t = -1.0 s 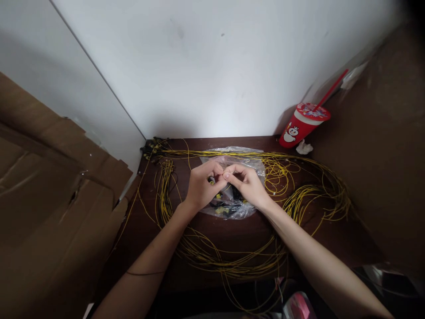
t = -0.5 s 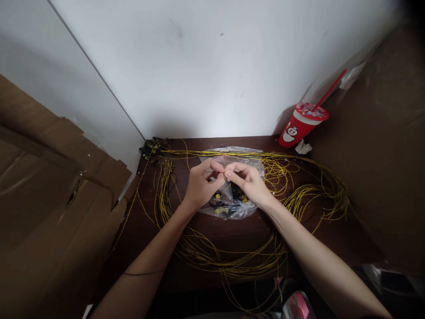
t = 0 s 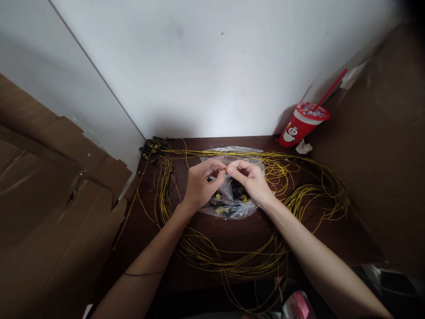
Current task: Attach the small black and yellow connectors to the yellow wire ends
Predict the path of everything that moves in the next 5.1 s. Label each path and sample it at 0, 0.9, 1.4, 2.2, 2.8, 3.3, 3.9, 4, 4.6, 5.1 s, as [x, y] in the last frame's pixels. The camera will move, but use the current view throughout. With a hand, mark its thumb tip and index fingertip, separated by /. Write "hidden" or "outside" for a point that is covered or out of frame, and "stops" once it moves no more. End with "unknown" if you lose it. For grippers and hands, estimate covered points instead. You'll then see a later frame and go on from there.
small black connector: [225, 168] [226, 167] [229, 165] [237, 159] [233, 163] [225, 165] stops
left hand: [224, 173]/[227, 170] [225, 171]/[225, 167] [229, 173]/[229, 163] [229, 175]/[225, 185] [224, 166]/[229, 166] [225, 170]/[226, 166] [228, 172]/[228, 168] stops
right hand: [227, 169]/[226, 173] [227, 169]/[227, 171] [231, 166]/[229, 163] [234, 163]/[235, 165] [233, 165]/[230, 168] [231, 167]/[230, 165] stops

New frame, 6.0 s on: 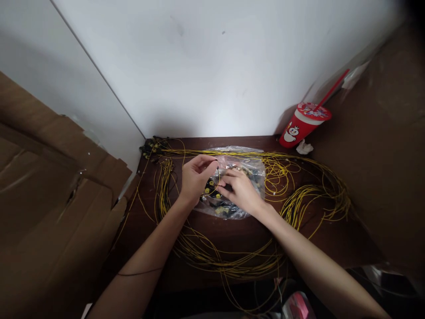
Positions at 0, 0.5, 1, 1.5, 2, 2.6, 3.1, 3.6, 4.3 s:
yellow wire: [218, 176] [222, 178] [224, 177] [224, 177] [224, 178] [228, 178] [223, 174] [216, 165] [223, 175]
small black connector: [217, 163] [219, 163] [222, 166] [224, 167] [224, 168] [219, 166] [215, 163] [206, 155] hidden
small yellow connector: hidden [227, 178] [226, 167] [226, 168] [225, 169] [227, 171] [213, 162] [204, 150] [220, 163]
small black connector: hidden hidden hidden hidden hidden hidden hidden [221, 191] [230, 165]
left hand: [218, 163]/[216, 162] [222, 166]/[221, 161] [226, 170]/[224, 167] [226, 172]/[225, 171] [225, 172]/[225, 175] [228, 175]/[231, 168] [216, 166]/[215, 161] [207, 155]/[206, 146] [222, 167]/[219, 161]
right hand: [218, 186]/[221, 190] [228, 179]/[225, 180] [229, 171]/[227, 167] [230, 170]/[226, 168] [229, 171]/[225, 174] [230, 169]/[230, 158] [231, 169]/[228, 170] [221, 193]/[219, 192] [232, 168]/[231, 164]

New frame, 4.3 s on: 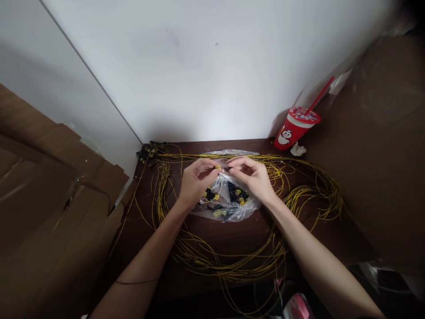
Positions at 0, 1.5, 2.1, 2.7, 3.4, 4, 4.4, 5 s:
yellow wire: [220, 178] [224, 179] [229, 186] [215, 168] [186, 134] [264, 20] [250, 139] [233, 155]
small yellow connector: [217, 167] [222, 173] [229, 176] hidden hidden hidden hidden hidden
small black connector: [227, 168] [225, 172] [227, 174] [201, 155] hidden hidden hidden hidden
left hand: [219, 171]/[216, 164] [224, 176]/[224, 177] [229, 179]/[232, 171] [204, 158]/[205, 156] [181, 152]/[176, 146] [154, 153]/[146, 146] [159, 151]/[156, 146] [159, 152]/[153, 146]
right hand: [229, 171]/[228, 168] [227, 175]/[227, 174] [229, 176]/[232, 169] [224, 176]/[221, 187] [213, 89]/[209, 108] unknown

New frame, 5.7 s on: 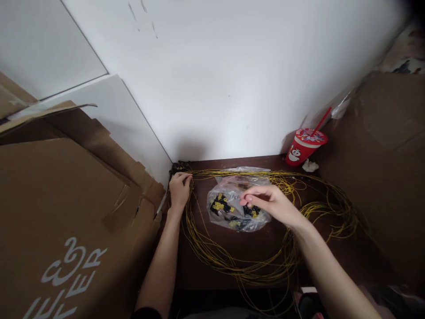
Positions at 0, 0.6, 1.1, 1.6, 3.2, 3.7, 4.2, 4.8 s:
yellow wire: [192, 181] [196, 179] [197, 177] [214, 179] [278, 222] [278, 197] [265, 224] [257, 225]
bundle of yellow wires: [252, 270] [252, 270] [252, 270] [252, 270] [252, 270] [252, 270] [252, 270] [254, 286]
left hand: [189, 176]/[192, 176] [196, 177]/[198, 177] [191, 176]/[194, 174] [210, 183]/[216, 179] [239, 229]/[244, 242] [237, 228]/[244, 238] [234, 219]/[241, 223] [232, 216]/[238, 220]
right hand: [245, 196]/[241, 200] [194, 180]/[197, 179] [196, 175]/[201, 176] [220, 173]/[222, 171] [317, 208]/[331, 222] [359, 184]/[366, 200] outside [289, 311]/outside

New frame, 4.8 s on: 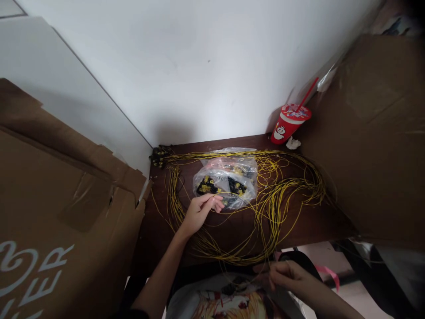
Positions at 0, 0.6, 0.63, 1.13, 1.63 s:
yellow wire: [242, 204] [244, 201] [245, 201] [247, 195] [260, 189]
bundle of yellow wires: [239, 258] [232, 234] stops
left hand: [217, 198]/[223, 201] [225, 193]/[233, 196] [227, 193]/[235, 196] [243, 196]/[245, 204] [259, 197]/[262, 197]
right hand: [270, 273]/[274, 293] [257, 222]/[258, 234] [260, 223]/[262, 236] [253, 196]/[254, 205] [261, 189]/[264, 197]

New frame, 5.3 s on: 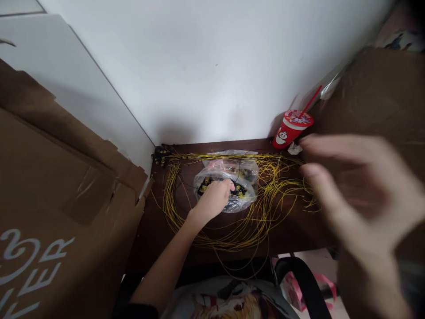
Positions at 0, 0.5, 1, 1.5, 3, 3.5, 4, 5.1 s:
yellow wire: [249, 182] [224, 172] [225, 171] [225, 171] [228, 172] stops
left hand: [228, 187]/[235, 191] [222, 173]/[228, 177] [223, 170]/[225, 170] [222, 169]/[222, 165] [227, 173]/[229, 173] stops

